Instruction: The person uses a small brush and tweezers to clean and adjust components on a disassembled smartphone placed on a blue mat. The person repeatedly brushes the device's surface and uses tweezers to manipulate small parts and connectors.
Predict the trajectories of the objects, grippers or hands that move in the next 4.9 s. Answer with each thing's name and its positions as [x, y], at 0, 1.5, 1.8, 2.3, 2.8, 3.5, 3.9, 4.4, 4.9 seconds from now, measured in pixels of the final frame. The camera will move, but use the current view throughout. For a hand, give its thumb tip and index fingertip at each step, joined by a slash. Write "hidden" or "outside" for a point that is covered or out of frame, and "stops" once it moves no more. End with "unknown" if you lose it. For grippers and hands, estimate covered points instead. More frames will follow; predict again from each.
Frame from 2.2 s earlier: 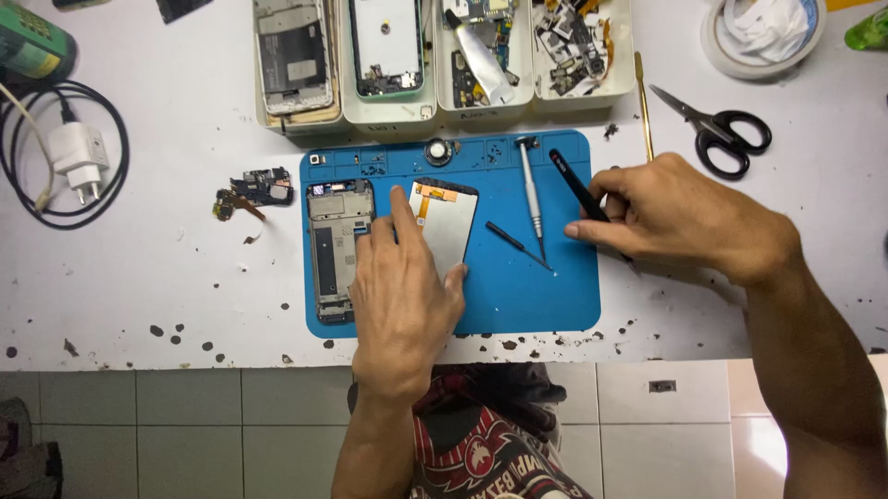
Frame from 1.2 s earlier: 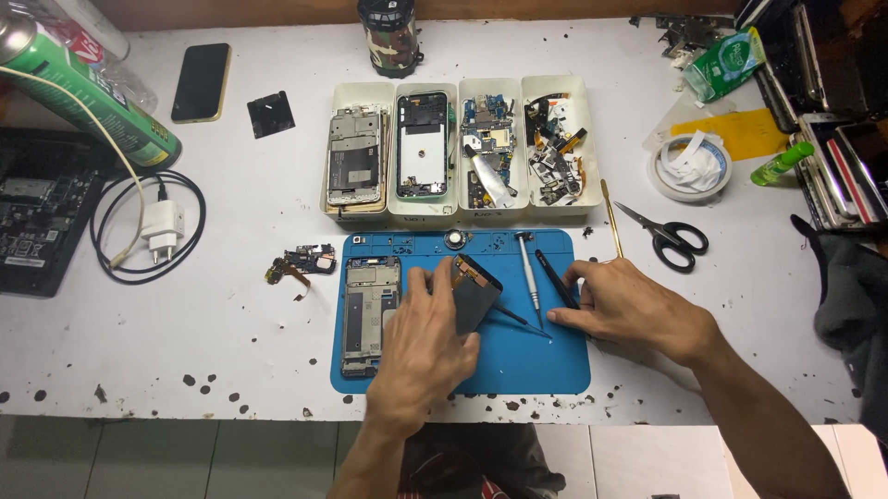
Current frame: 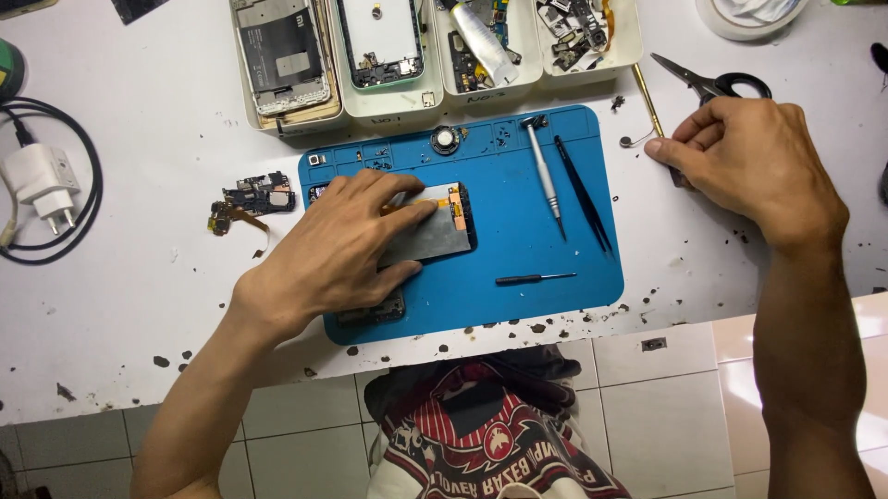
long thin gold scraper tool: [658, 132] [514, 270] [517, 269] [516, 266] [514, 264] [510, 260] [512, 261] [511, 261] [521, 270]
right hand: [648, 149]/[679, 145] [480, 243]/[471, 220] [485, 244]/[477, 220] [481, 240]/[477, 217] [478, 237]/[473, 214] [475, 233]/[469, 206] [477, 233]/[470, 210] [477, 235]/[468, 209] [481, 240]/[474, 223]

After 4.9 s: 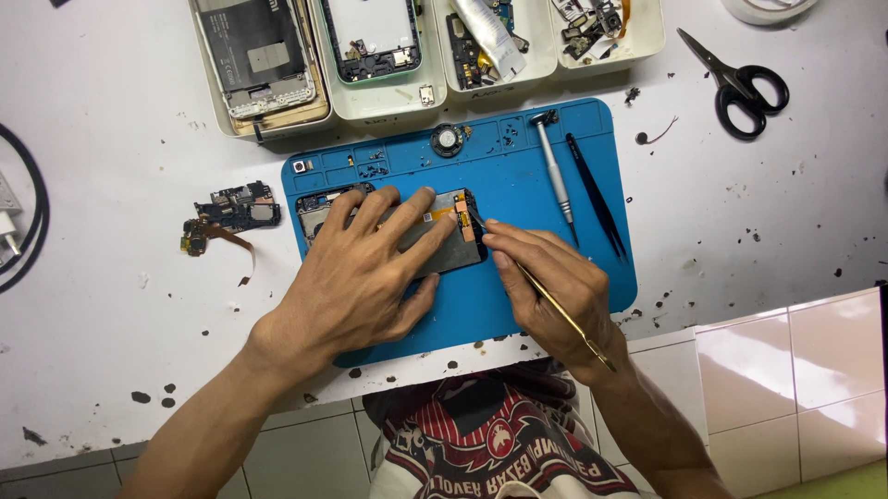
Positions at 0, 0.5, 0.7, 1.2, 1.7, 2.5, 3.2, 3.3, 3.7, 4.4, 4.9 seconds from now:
long thin gold scraper tool: [547, 295] [538, 290] [533, 290] [537, 293] [539, 294] [669, 261] [535, 116] [526, 109] [529, 113] [517, 116] [510, 118]
right hand: [495, 256]/[487, 237] [495, 257]/[484, 238] [487, 253]/[479, 229] [492, 252]/[484, 232] [496, 255]/[489, 237] [610, 242]/[606, 224] [490, 185]/[484, 147] [483, 175]/[477, 141] [489, 174]/[486, 143] [481, 165]/[481, 167] [477, 166]/[479, 171]

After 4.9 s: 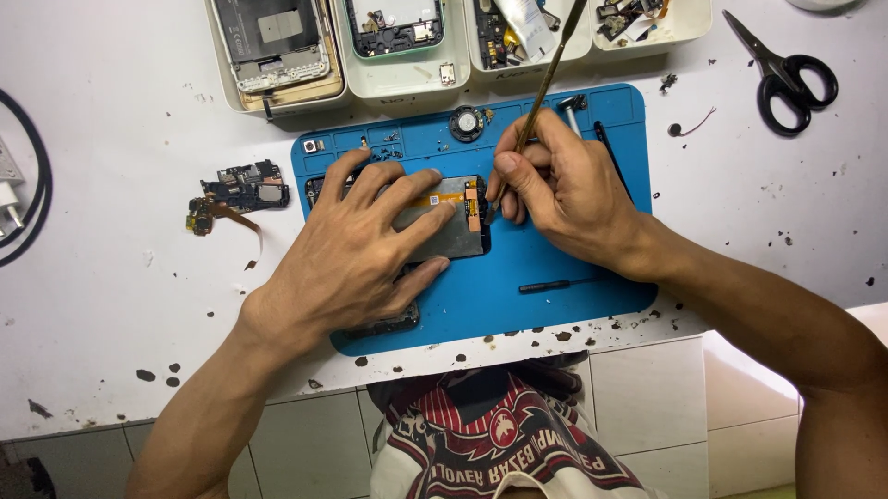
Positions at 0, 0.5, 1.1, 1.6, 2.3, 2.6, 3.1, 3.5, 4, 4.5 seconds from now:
long thin gold scraper tool: [537, 105] [538, 105] [534, 108] [529, 115] [526, 118] [522, 123] [526, 122] [528, 125] [528, 120] [520, 129]
silver precision screwdriver: [574, 126] [574, 126] [559, 122] [569, 140] [573, 147] stops
right hand: [498, 155]/[500, 161] [498, 162]/[498, 165] [494, 163]/[498, 167] [492, 174]/[493, 173] [491, 181]/[491, 177] [489, 187]/[490, 185] [491, 184]/[490, 181] [491, 184]/[491, 184] [490, 180]/[490, 180] [486, 191]/[488, 189]

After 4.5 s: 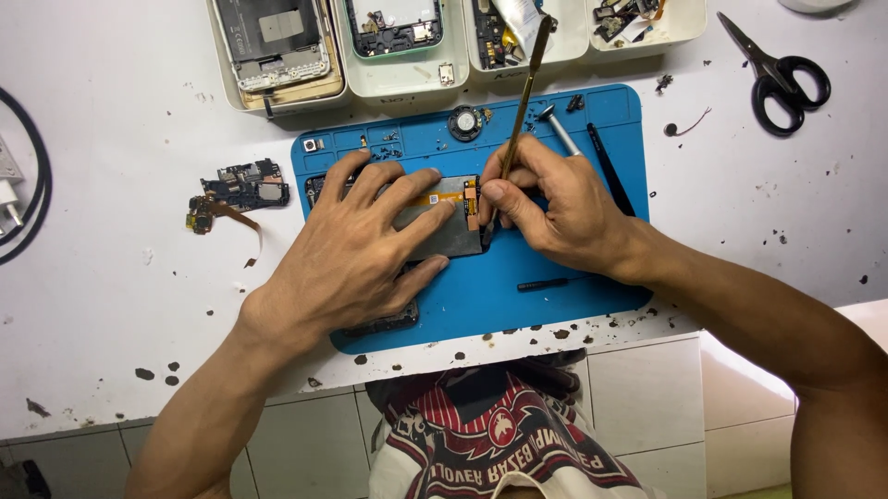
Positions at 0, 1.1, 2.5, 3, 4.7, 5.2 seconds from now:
phone display panel with orange flex cable: [425, 219] [424, 218] [422, 219] [423, 220] [404, 212] [404, 212]
long thin gold scraper tool: [518, 128] [511, 134] [528, 116] [533, 110] [733, 190] [732, 170]
right hand: [484, 189]/[486, 187] [483, 203]/[483, 195] [492, 174]/[491, 175] [495, 167]/[494, 171] [727, 189]/[736, 170] [733, 170]/[744, 147]

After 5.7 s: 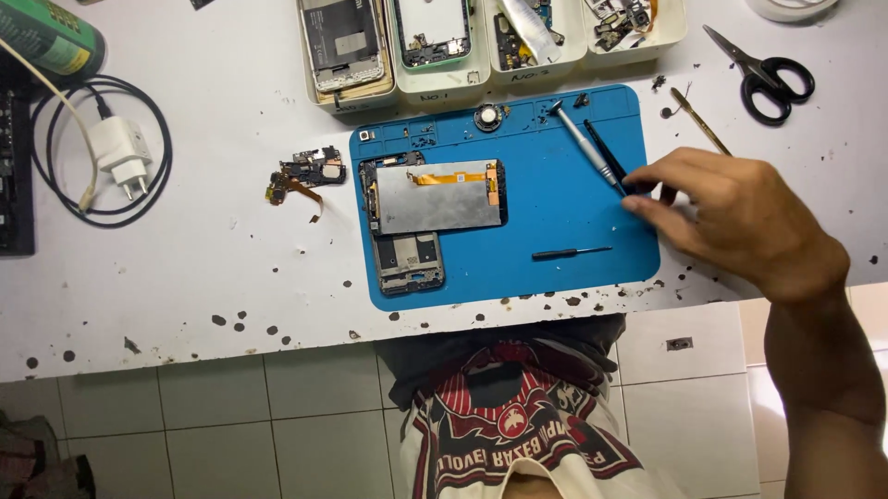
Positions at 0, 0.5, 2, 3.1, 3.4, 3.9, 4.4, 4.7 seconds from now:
phone display panel with orange flex cable: [438, 197] [445, 198] [457, 191] stops
black tweezers: [615, 165] [614, 171] [596, 157] [598, 204] [598, 198] [587, 178] [588, 183] [587, 187]
left hand: outside/[357, 484] [455, 246]/[451, 191] [471, 220]/[483, 176] [473, 216]/[471, 166] stops
right hand: [629, 222]/[626, 183] [633, 216]/[640, 180] [547, 157]/[545, 145] [535, 207]/[537, 189] [535, 207]/[538, 191] stops

